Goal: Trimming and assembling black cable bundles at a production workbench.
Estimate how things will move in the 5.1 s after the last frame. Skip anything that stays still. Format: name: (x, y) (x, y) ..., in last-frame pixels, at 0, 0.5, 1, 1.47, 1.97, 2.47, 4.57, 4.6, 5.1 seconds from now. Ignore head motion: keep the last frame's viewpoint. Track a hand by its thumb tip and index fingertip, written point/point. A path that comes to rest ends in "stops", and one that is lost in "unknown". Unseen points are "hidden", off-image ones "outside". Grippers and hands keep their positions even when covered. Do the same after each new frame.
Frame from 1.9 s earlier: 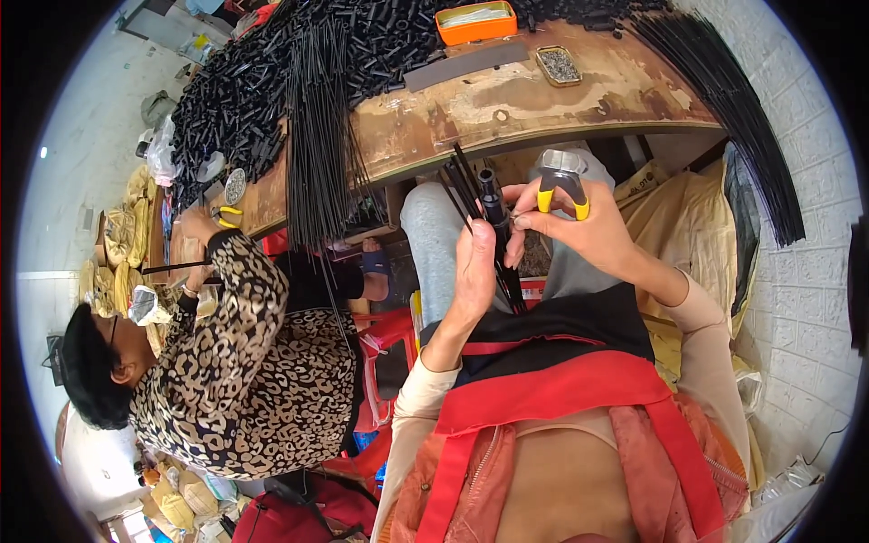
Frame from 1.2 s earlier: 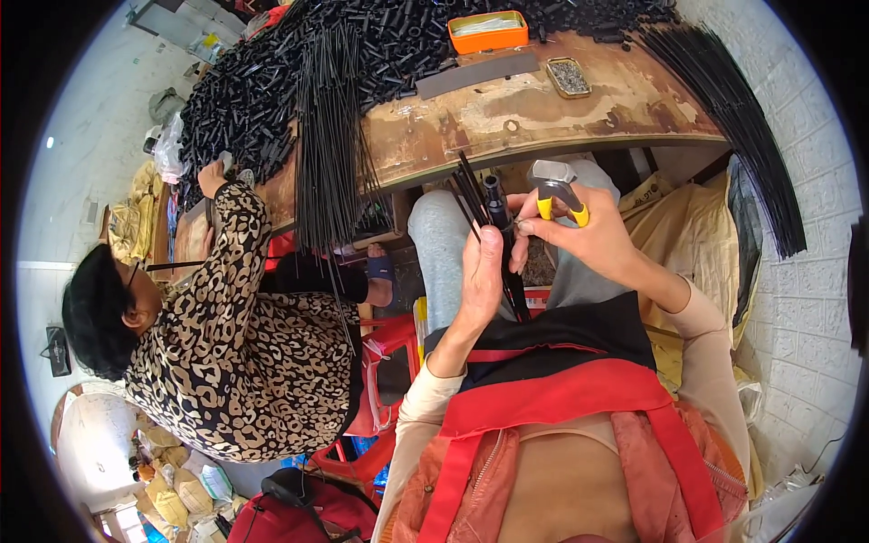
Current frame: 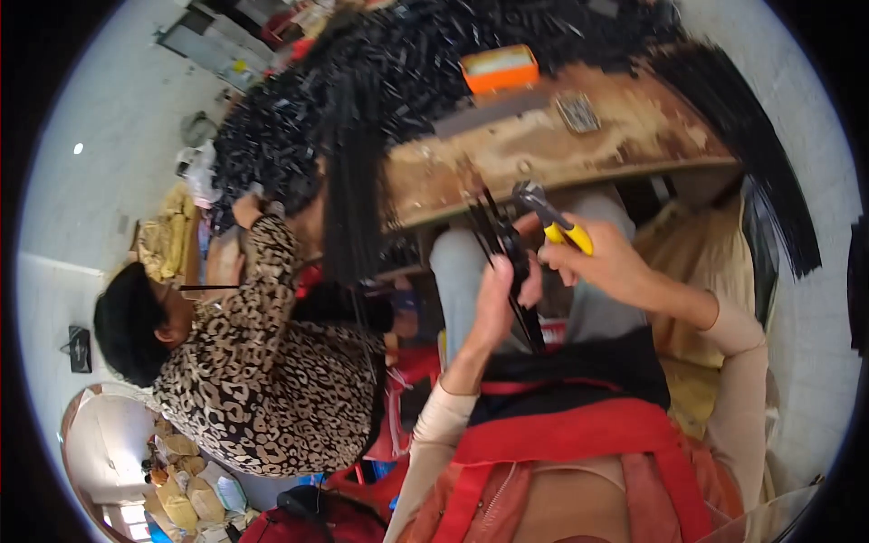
yellow-handled cutting pliers: (557, 223) (591, 300) (586, 296) (592, 270) (665, 148) (662, 132) stops
bundle of thin black rods with plastic hub: (513, 269) (534, 297) (528, 299) (536, 278) (482, 255) (573, 270) (569, 306) (571, 310) (562, 305)
left hand: (497, 256)/(531, 225) (520, 284)/(558, 279) (512, 281)/(546, 272) (518, 261)/(556, 256) (426, 202)/(461, 191) (395, 242)/(434, 218) (568, 294)/(554, 283) (567, 295)/(554, 283) (555, 284)/(562, 271)
right hand: (549, 258)/(555, 254) (593, 318)/(596, 315) (587, 305)/(600, 303) (596, 290)/(597, 277) (658, 177)/(663, 159) (661, 309)/(667, 267) (590, 300)/(593, 285) (593, 302)/(594, 287) (577, 275)/(582, 260)

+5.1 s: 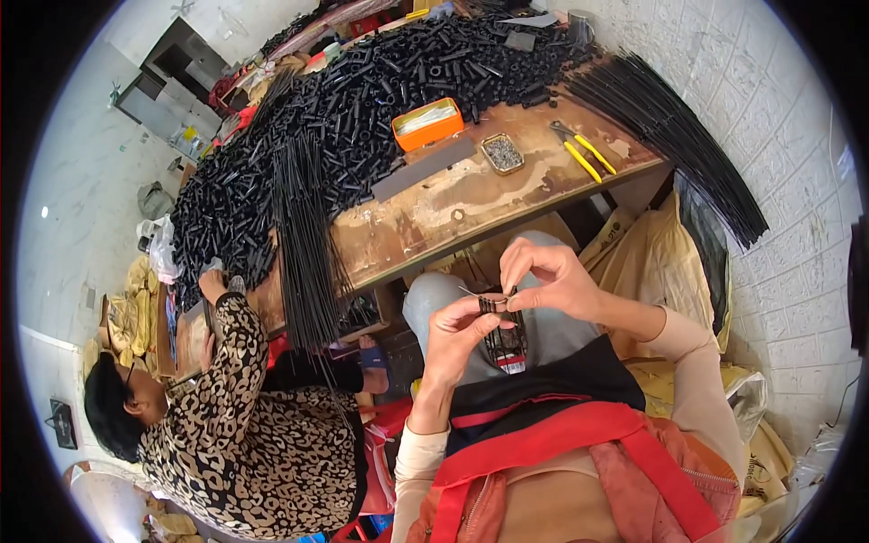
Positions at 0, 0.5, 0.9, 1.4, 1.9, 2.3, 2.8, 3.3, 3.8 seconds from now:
bundle of thin black rods with plastic hub: (504, 335) (469, 305) (480, 303) (499, 303) (506, 322) (506, 322) (502, 322) (506, 335) (507, 343)
small black plastic cap: hidden hidden hidden (489, 228) (502, 254) (503, 263) (497, 264) (517, 268) (521, 288)
left hand: (494, 318)/(499, 304) (453, 290)/(454, 280) (474, 298)/(467, 297) (507, 278)/(506, 246) (508, 294)/(508, 263) (507, 293)/(509, 268) (506, 291)/(506, 272) (507, 295)/(504, 278) (515, 306)/(518, 298)
right hand: (511, 306)/(513, 291) (524, 114)/(525, 117) (512, 106)/(513, 100) (500, 230)/(482, 227) (512, 248)/(505, 247) (515, 255)/(508, 251) (511, 258)/(512, 253) (521, 286)/(528, 260) (530, 307)/(533, 283)

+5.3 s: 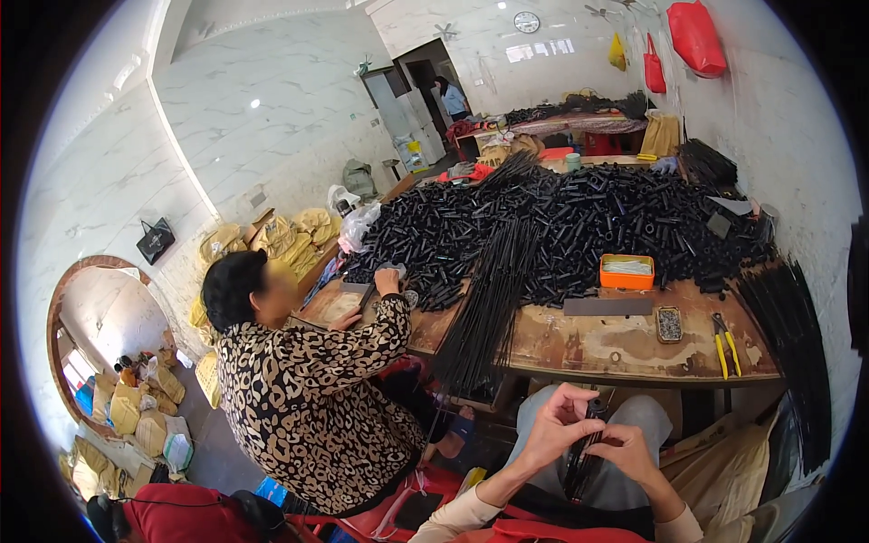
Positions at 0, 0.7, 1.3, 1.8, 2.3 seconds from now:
small black plastic cap: (595, 406) (598, 402) (575, 391) (564, 388) (560, 392)
left hand: (598, 426)/(594, 395) (602, 417)/(598, 390) (577, 403)/(581, 385) (564, 398)/(570, 384) (565, 402)/(568, 387)
right hand: (589, 451)/(589, 447) (589, 443)/(589, 441) (573, 438)/(573, 437) (568, 437)/(569, 437) (563, 435)/(566, 435)

